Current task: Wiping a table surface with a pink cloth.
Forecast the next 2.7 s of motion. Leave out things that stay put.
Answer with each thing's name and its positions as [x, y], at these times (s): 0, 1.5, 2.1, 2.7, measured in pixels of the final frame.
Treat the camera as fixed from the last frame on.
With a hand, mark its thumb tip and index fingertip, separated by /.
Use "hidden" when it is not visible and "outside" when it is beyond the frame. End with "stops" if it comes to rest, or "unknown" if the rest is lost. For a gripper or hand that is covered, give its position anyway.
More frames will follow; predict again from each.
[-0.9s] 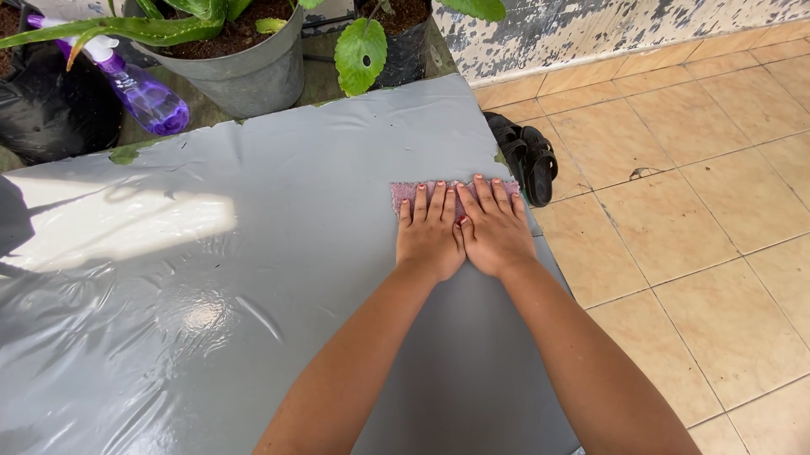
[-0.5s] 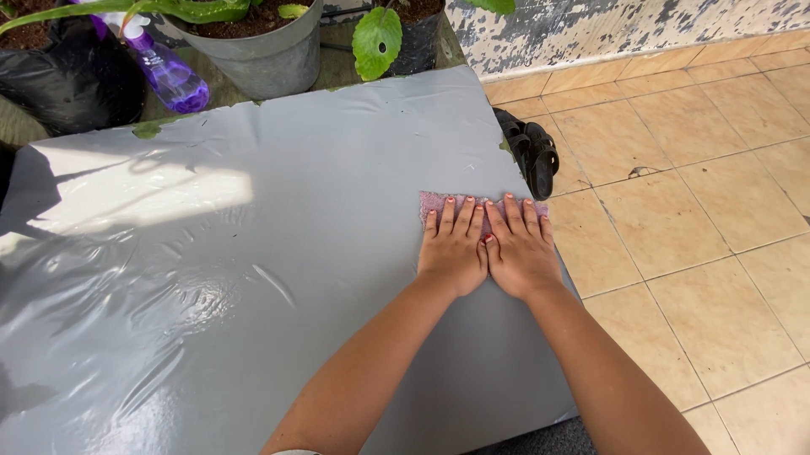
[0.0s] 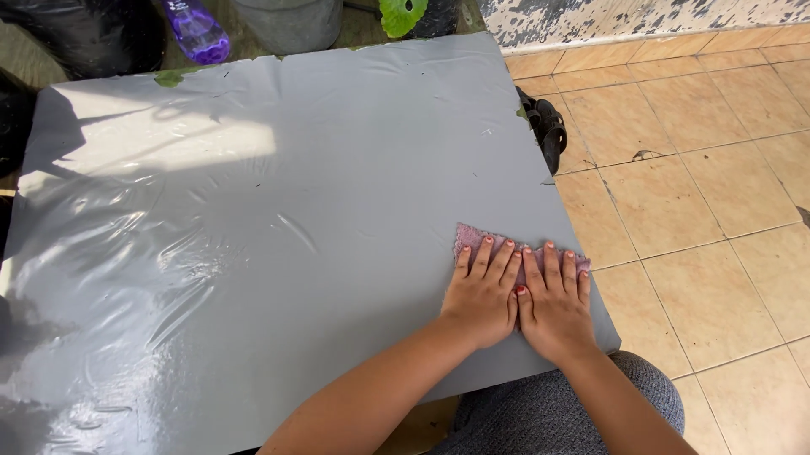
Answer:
pink cloth: [520, 257] [386, 232] [342, 329] [267, 253]
left hand: [515, 293]/[515, 251] [387, 265]/[376, 229] [346, 376]/[333, 330] [273, 287]/[258, 250]
right hand: [523, 289]/[528, 252] [396, 258]/[390, 220] [359, 364]/[348, 317] [281, 277]/[270, 238]

